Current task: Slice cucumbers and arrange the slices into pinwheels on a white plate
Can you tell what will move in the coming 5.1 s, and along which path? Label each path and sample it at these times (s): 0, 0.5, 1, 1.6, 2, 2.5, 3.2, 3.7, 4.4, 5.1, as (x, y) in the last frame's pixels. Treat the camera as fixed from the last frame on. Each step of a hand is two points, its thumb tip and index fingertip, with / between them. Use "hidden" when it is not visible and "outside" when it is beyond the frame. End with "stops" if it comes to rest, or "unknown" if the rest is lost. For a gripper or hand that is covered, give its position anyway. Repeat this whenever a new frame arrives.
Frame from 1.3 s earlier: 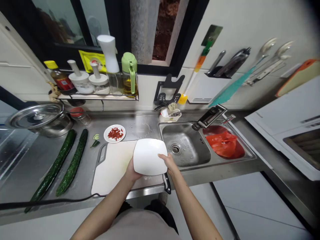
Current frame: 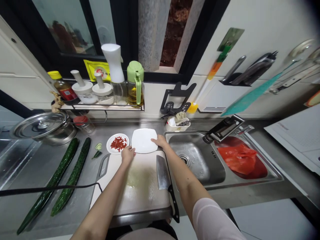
black-handled kitchen knife: (166, 183) (166, 183) (166, 183) (166, 183) (166, 183) (166, 183) (166, 183) (164, 191) (147, 199) (128, 207)
dark green cucumber end piece: (98, 154) (98, 154) (98, 154) (98, 154) (98, 154) (98, 153) (104, 158) (116, 172) (120, 180) (122, 180)
left hand: (134, 148)/(134, 147) (134, 148)/(135, 149) (134, 148)/(134, 148) (134, 147)/(132, 143) (116, 149)/(115, 147) (98, 155)/(97, 151) (106, 163)/(105, 154) (114, 176)/(119, 170) (120, 184)/(121, 177) (120, 184)/(122, 179)
right hand: (151, 140)/(154, 138) (151, 139)/(155, 138) (151, 140)/(156, 138) (151, 139)/(157, 137) (161, 150)/(161, 146) (170, 169)/(169, 166) (168, 177)/(167, 177) (165, 185)/(170, 181) (153, 190)/(153, 187) (139, 201)/(138, 196)

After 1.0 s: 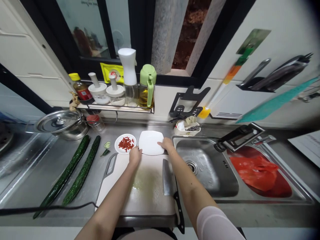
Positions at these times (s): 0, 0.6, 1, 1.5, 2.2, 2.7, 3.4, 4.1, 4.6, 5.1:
black-handled kitchen knife: (171, 189) (171, 189) (171, 189) (171, 189) (171, 189) (171, 188) (155, 189) (138, 195) (138, 196) (135, 194)
dark green cucumber end piece: (106, 153) (106, 153) (106, 153) (106, 151) (112, 157) (122, 172) (125, 180) stops
left hand: (141, 149)/(140, 150) (141, 149)/(139, 145) (123, 150)/(123, 147) (106, 153)/(105, 150) (113, 162)/(113, 154) (121, 176)/(125, 171) (125, 185)/(127, 178) (125, 185)/(128, 180) (125, 185)/(128, 182) (125, 186)/(127, 184)
right hand: (158, 143)/(163, 142) (158, 142)/(164, 140) (167, 154)/(168, 150) (176, 175)/(176, 172) (174, 183)/(173, 184) (170, 192)/(175, 188) (158, 196)/(158, 192) (143, 205)/(143, 200) (143, 206)/(141, 200) (142, 206)/(140, 202)

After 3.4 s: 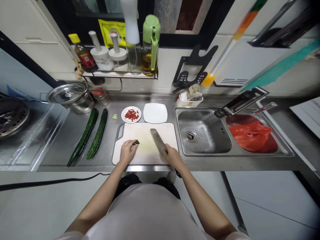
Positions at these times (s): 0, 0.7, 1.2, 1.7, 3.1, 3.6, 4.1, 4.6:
black-handled kitchen knife: (162, 147) (148, 150) (148, 151) (145, 150) (144, 148) (144, 147) (144, 146) (151, 151)
right hand: (164, 150)/(164, 149) (152, 156)/(151, 154) (152, 157)/(150, 154) (151, 157)/(149, 155) (150, 154)/(148, 153) (149, 153)/(146, 151) (149, 152)/(148, 151) (156, 156)/(156, 156)

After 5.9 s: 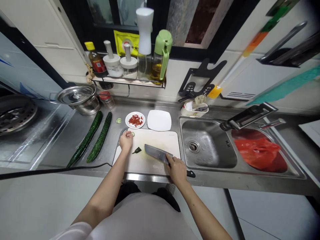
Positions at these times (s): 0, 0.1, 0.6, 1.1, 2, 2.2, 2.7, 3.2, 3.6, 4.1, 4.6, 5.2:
black-handled kitchen knife: (165, 157) (165, 157) (166, 157) (156, 155) (149, 158) (148, 158) (148, 161) (147, 158) (146, 156) (144, 155) (143, 153) (143, 152)
left hand: (132, 134)/(131, 133) (130, 133)/(130, 131) (130, 132)/(131, 132) (136, 150)/(137, 148) (138, 151)/(140, 150) stops
right hand: (168, 163)/(167, 154) (169, 163)/(167, 154) (169, 163)/(168, 154) (159, 160)/(159, 160) (152, 162)/(153, 164) (153, 164)/(152, 165) (155, 169)/(152, 168) (153, 165)/(151, 165) (151, 164)/(149, 163) (150, 161)/(147, 161) (149, 159)/(146, 159) (148, 156)/(146, 156)

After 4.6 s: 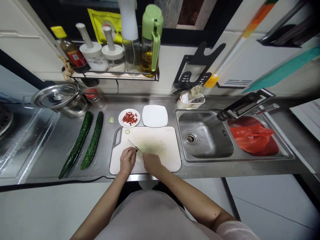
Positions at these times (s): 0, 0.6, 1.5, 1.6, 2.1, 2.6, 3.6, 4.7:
black-handled kitchen knife: (141, 153) (141, 152) (160, 153) (162, 154) (164, 151) (165, 150) (164, 149) (170, 149)
dark green cucumber end piece: (137, 149) (137, 149) (143, 146) (145, 146) (135, 150) (135, 150) (121, 144) (111, 115)
thin round cucumber slice: hidden hidden (146, 145) (148, 145) (128, 134) (130, 131) stops
left hand: (135, 152)/(137, 150) (135, 152)/(137, 150) (147, 146)/(147, 143) (148, 146)/(148, 144) (127, 135)/(127, 132) (128, 132)/(129, 131) (125, 145)/(122, 141) (112, 117)/(113, 113)
right hand: (147, 159)/(145, 158) (146, 156)/(144, 155) (160, 155)/(157, 146) (160, 156)/(157, 147) (168, 156)/(167, 148) (169, 155)/(168, 147) (167, 152)/(166, 147) (171, 152)/(171, 147)

